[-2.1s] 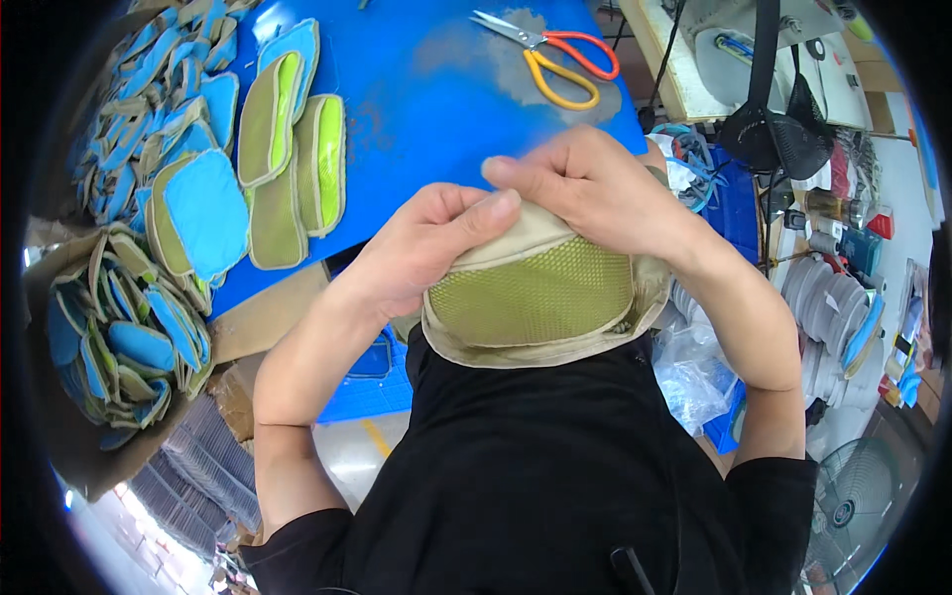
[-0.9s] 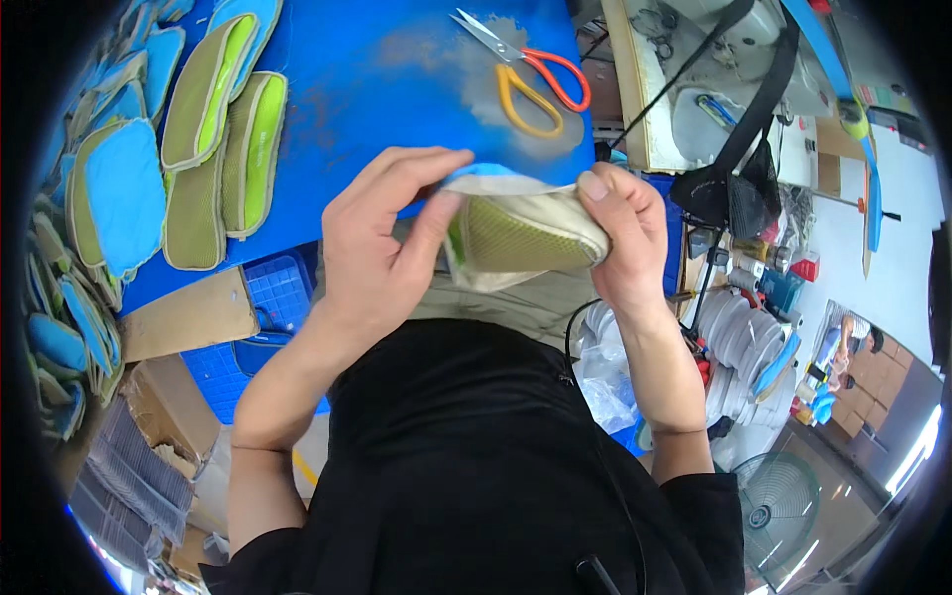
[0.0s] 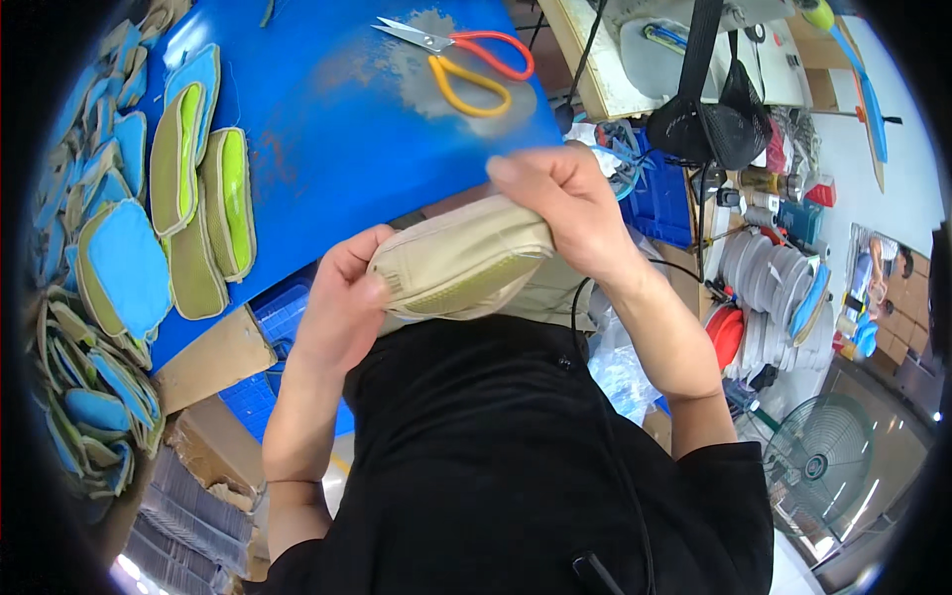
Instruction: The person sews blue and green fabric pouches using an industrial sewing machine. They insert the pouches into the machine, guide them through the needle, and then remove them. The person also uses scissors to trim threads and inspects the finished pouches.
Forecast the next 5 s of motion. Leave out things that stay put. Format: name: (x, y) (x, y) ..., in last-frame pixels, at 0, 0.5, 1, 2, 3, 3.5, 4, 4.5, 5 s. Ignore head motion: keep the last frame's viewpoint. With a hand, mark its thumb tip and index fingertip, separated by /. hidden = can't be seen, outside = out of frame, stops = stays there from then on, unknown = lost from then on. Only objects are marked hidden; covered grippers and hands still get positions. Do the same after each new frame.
olive mesh pouch with beige sides: (464, 260) (458, 271) (472, 263) (296, 83) hidden hidden hidden hidden hidden
scissors with red and yellow handles: (449, 55) (449, 55) (449, 55) (449, 55) (449, 55) (450, 67) (473, 12) (358, 2) (427, 149)
left hand: (378, 269)/(416, 256) (409, 303)/(447, 261) (413, 254)/(460, 254) (206, 72)/(187, 107) (371, 506)/(369, 571) outside outside outside outside
right hand: (494, 162)/(524, 223) (485, 159)/(510, 217) (526, 144)/(536, 198) (427, 154)/(466, 164) (490, 271)/(502, 261) (482, 106)/(487, 52) (502, 100)/outside (287, 62)/outside (397, 221)/(430, 107)

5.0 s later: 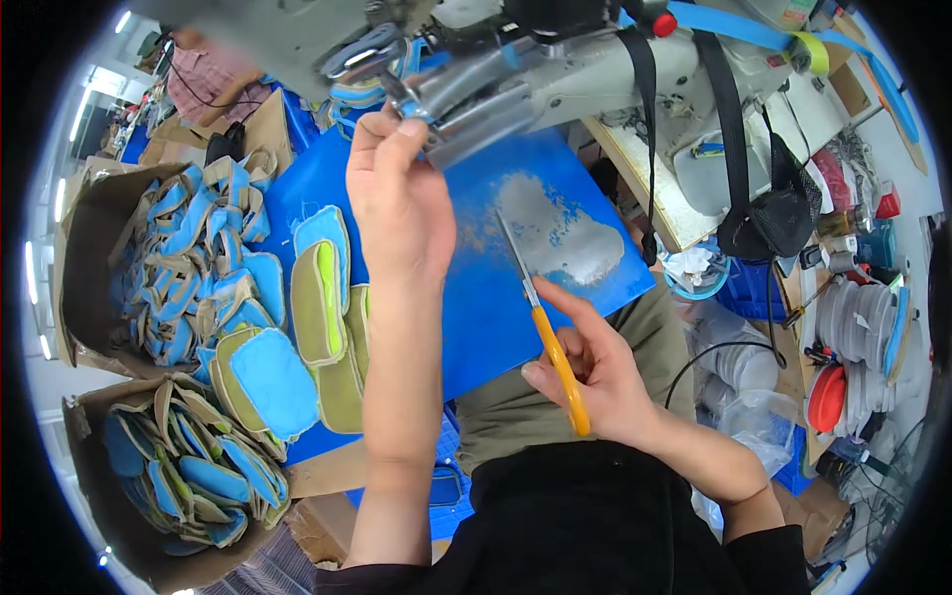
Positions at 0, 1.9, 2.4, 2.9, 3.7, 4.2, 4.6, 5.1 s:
scissors with red and yellow handles: (541, 320) (551, 248) stops
blue and beige zippered fabric loop: hidden (430, 441) (479, 456) (461, 401) (442, 332) (451, 340) (441, 339) (429, 345)
left hand: (413, 127)/(398, 128) (363, 419)/(384, 447) (406, 406)/(395, 422) (389, 356)/(478, 333) (330, 282)/(371, 238) (359, 308)/(365, 266) (367, 315)/(402, 275) (308, 329)/(306, 286)
right hand: (527, 379)/(538, 288) (499, 390)/(505, 305) (589, 457)/(488, 422) (458, 446)/(445, 429) (517, 379)/(516, 356) (510, 384)/(497, 337) (499, 382)/(491, 335) (513, 383)/(506, 352)

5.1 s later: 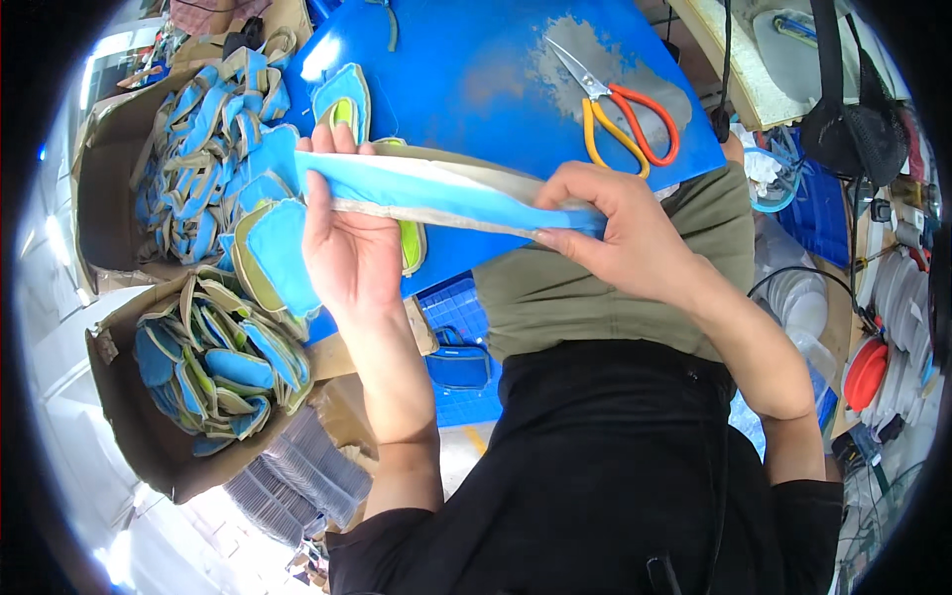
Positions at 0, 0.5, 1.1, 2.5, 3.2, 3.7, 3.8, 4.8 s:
blue and beige zippered fabric loop: (446, 193) (425, 198) (425, 216) (501, 192) (516, 295) (511, 334) (513, 335) (474, 240)
olive and lime mesh panel with blue back: (342, 122) (342, 122) (342, 122) (342, 122) (321, 172) (240, 172) (237, 170) (361, 125)
left hand: (304, 182)/(306, 137) (380, 189)/(330, 142) (376, 210)/(327, 152) (465, 230)/(471, 214) (320, 168)/(316, 169) (200, 185)/(214, 165) (201, 185)/(216, 164) (433, 150)/(486, 158)
right hand: (548, 250)/(542, 209) (507, 244)/(513, 214) (492, 252)/(482, 219) (573, 250)/(586, 229) (572, 337)/(545, 328) (564, 372)/(542, 370) (566, 375)/(543, 372) (508, 226)/(504, 204)

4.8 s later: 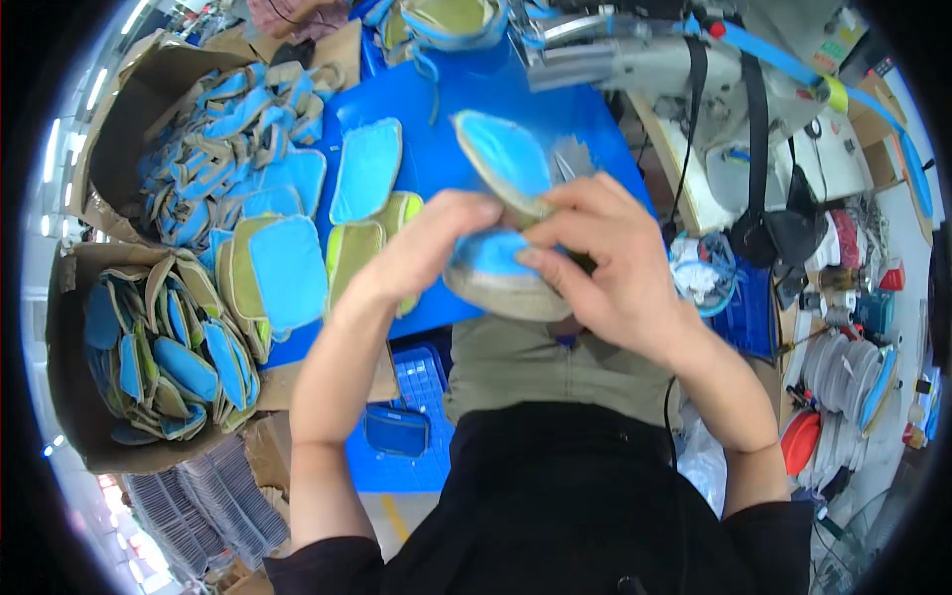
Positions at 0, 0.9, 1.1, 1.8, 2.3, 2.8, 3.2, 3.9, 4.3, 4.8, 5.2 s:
blue and beige zippered fabric loop: (503, 271) (510, 277) (509, 267) (517, 277) (515, 288) (522, 310) (515, 302) (495, 216) (483, 218) (497, 144) (494, 114)
olive and lime mesh panel with blue back: (509, 167) (515, 226) (521, 228) (525, 241) (503, 245) (499, 247) (472, 216) (479, 156) (479, 158) (575, 218) (562, 183)
left hand: (488, 205)/(512, 224) (488, 255)/(483, 236) (491, 239)/(478, 230) (479, 253)/(454, 255) (484, 267)/(453, 276) (486, 288)/(453, 304) (465, 257)/(430, 268) (454, 178)/(439, 166) (464, 170)/(431, 153) (487, 83)/(477, 62) (473, 1)/outside
right hand: (537, 259)/(539, 243) (549, 277)/(557, 272) (547, 276)/(555, 268) (556, 273)/(577, 267) (556, 279)/(594, 278) (565, 300)/(612, 303) (556, 288)/(548, 271) (546, 226)/(539, 210) (531, 234)/(516, 216) (539, 125)/(508, 120) (542, 78)/(515, 80)

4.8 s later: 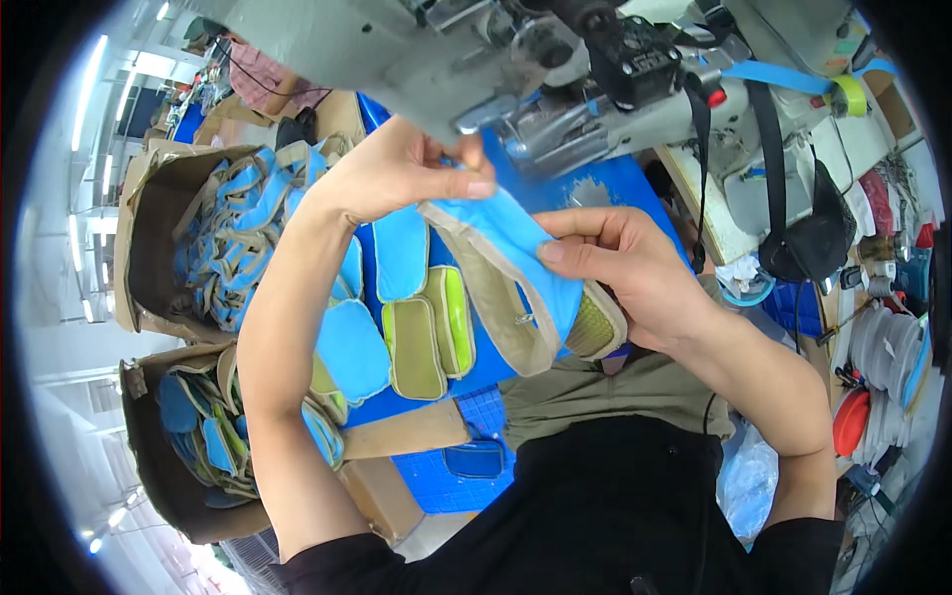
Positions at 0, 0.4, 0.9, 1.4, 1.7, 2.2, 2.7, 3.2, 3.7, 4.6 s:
blue and beige zippered fabric loop: (509, 268) (501, 226) (494, 213) (499, 203) (529, 286) (550, 270) (525, 276) (521, 242) (520, 223) (516, 205)
olive and lime mesh panel with blue back: (592, 320) (579, 272) (549, 260) (554, 255) (588, 336) (586, 248) (562, 241) (557, 222) (578, 244) hidden
left hand: (487, 197)/(471, 171) (447, 92)/(467, 65) (413, 93)/(433, 64) (500, 217)/(482, 207) (560, 377)/(576, 360) (515, 277)/(520, 251) (503, 203)/(492, 189) (522, 239)/(522, 213) (555, 255)/(559, 226) (517, 188)/(523, 174)
right hand: (543, 254)/(515, 238) (538, 190)/(514, 185) (519, 180)/(507, 178) (538, 170)/(520, 167) (573, 249)/(563, 241) (593, 359)/(582, 360) (553, 398)/(568, 397) (557, 262)/(545, 231) (576, 269)/(573, 250) (547, 214)/(535, 195)

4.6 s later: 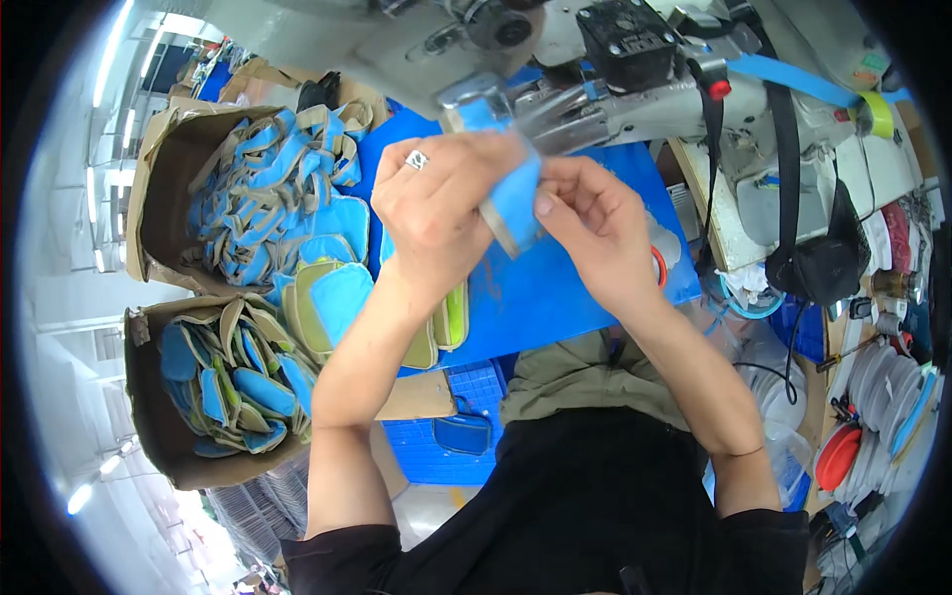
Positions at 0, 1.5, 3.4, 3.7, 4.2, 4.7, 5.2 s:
blue and beige zippered fabric loop: (506, 186) (498, 196) (488, 223) (476, 237) (499, 227) (509, 202) (450, 195)
left hand: (509, 170)/(513, 156) (512, 188)/(514, 168) (507, 210)/(496, 181) (502, 213)/(480, 183) (523, 232)/(512, 201) (511, 199)/(513, 166) (460, 156)/(455, 144)
right hand: (537, 197)/(527, 178) (511, 177)/(520, 151) (527, 226)/(526, 202) (518, 231)/(519, 204) (527, 225)/(527, 203) (526, 189)/(518, 170) (515, 191)/(511, 171)

